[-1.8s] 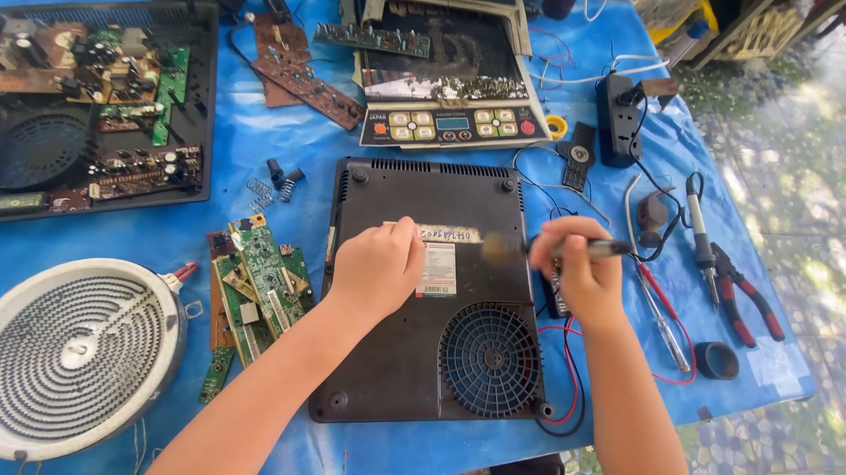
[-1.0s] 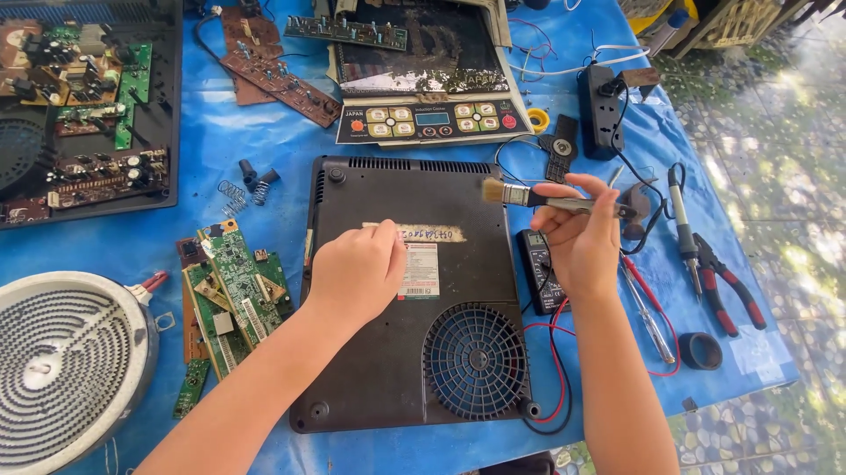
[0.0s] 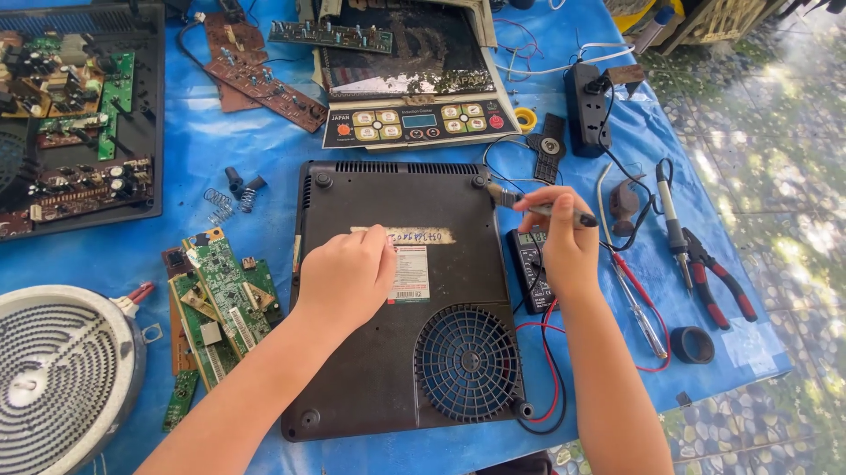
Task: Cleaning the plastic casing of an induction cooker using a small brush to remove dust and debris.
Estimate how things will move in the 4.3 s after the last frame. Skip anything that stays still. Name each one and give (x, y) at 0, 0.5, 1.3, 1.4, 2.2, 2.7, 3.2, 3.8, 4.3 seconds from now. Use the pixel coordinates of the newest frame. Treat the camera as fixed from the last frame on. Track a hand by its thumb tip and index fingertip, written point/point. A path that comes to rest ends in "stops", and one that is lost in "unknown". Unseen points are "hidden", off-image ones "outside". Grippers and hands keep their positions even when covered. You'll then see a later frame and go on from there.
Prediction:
small paintbrush with dark handle: (539, 207) (544, 199) (532, 214) (520, 232) (364, 154) (299, 163) (316, 160) (360, 136) (371, 122)
left hand: (390, 246)/(379, 243) (390, 247)/(380, 242) (389, 246)/(379, 248) (390, 246)/(378, 249) (420, 286)/(389, 299) (423, 285)/(384, 298) (422, 279)/(383, 297) (419, 285)/(389, 297) (422, 285)/(393, 294)
right hand: (571, 193)/(528, 202) (573, 193)/(530, 194) (550, 208)/(516, 217) (551, 203)/(510, 238) (371, 101)/(346, 141) (264, 138)/(266, 174) (283, 137)/(277, 165) (363, 80)/(349, 125) (357, 104)/(359, 116)

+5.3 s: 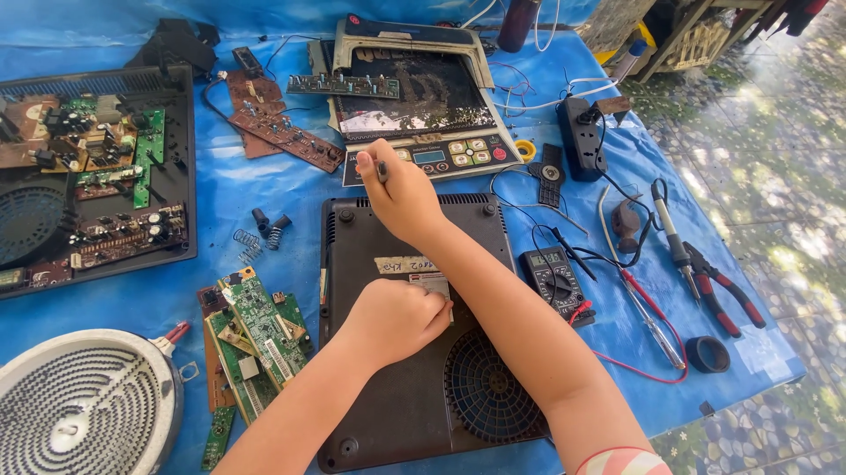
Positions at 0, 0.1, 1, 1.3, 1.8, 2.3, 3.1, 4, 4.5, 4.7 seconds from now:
small paintbrush with dark handle: (381, 173) (381, 174) (455, 187) (495, 186) (495, 187) (506, 182) (498, 184) (508, 182) stops
right hand: (365, 156)/(366, 173) (363, 158)/(368, 173) (453, 154)/(445, 178) (476, 162)/(466, 177) (495, 153)/(482, 176) (512, 146)/(494, 169) (500, 154)/(485, 173) (512, 147)/(497, 168) stops

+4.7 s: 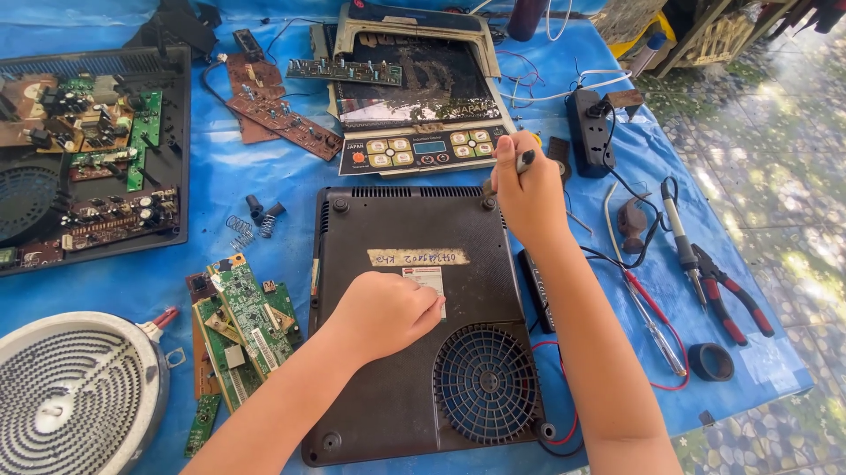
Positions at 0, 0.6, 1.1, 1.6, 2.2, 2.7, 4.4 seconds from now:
small paintbrush with dark handle: (508, 173) (502, 172) (491, 182) (489, 180) (500, 182) (506, 180) (527, 194)
right hand: (508, 139)/(495, 160) (506, 136)/(487, 162) (486, 146)/(474, 170) (481, 147)/(468, 167) (490, 144)/(481, 168) (495, 142)/(484, 169) (518, 159)/(498, 185)

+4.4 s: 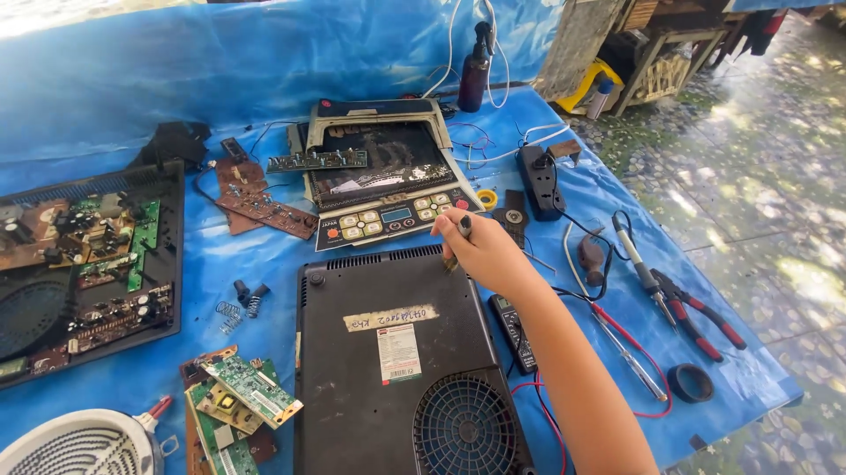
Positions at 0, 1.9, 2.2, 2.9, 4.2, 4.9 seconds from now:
small paintbrush with dark handle: (457, 243) (450, 236) (455, 232) (445, 247) (500, 326) (475, 364)
right hand: (442, 215)/(433, 238) (435, 220)/(431, 240) (440, 213)/(433, 230) (428, 226)/(423, 249) (502, 292)/(482, 316) (478, 346)/(460, 372)

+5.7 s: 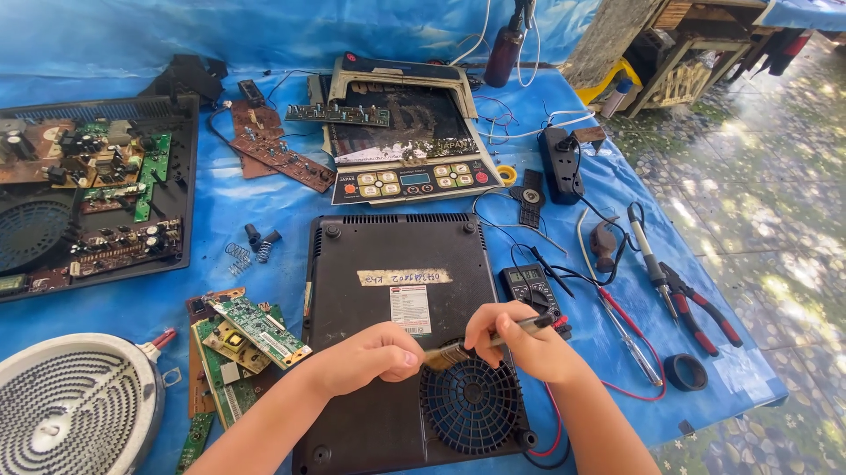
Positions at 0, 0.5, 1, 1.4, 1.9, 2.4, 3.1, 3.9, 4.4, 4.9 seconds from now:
small paintbrush with dark handle: (486, 340) (484, 324) (511, 334) (511, 350) (504, 348) (504, 347) (508, 343) (511, 345) (512, 352) (511, 342)
right hand: (493, 318)/(465, 349) (501, 307)/(461, 336) (525, 311)/(479, 343) (522, 325)/(477, 361) (514, 321)/(473, 361) (509, 319)/(470, 361) (513, 314)/(475, 352) (515, 318)/(476, 354) (514, 327)/(475, 365) (516, 318)/(475, 353)

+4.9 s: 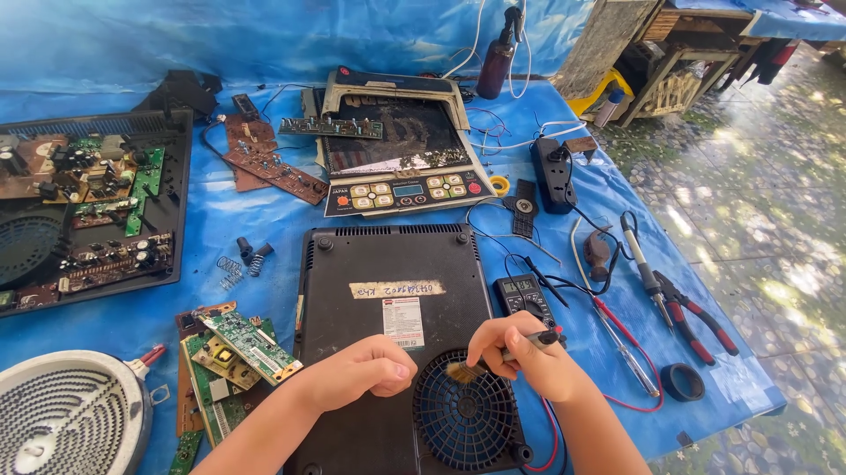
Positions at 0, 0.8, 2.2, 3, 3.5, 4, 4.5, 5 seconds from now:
small paintbrush with dark handle: (502, 355) (505, 367) (499, 372) (518, 367) (527, 388) (490, 410) (461, 435) (450, 448)
right hand: (506, 331)/(467, 366) (506, 339)/(469, 379) (501, 346)/(464, 389) (512, 350)/(505, 391) (514, 373)/(515, 413) (498, 397)/(485, 439) (457, 426)/(444, 468) (458, 461)/outside

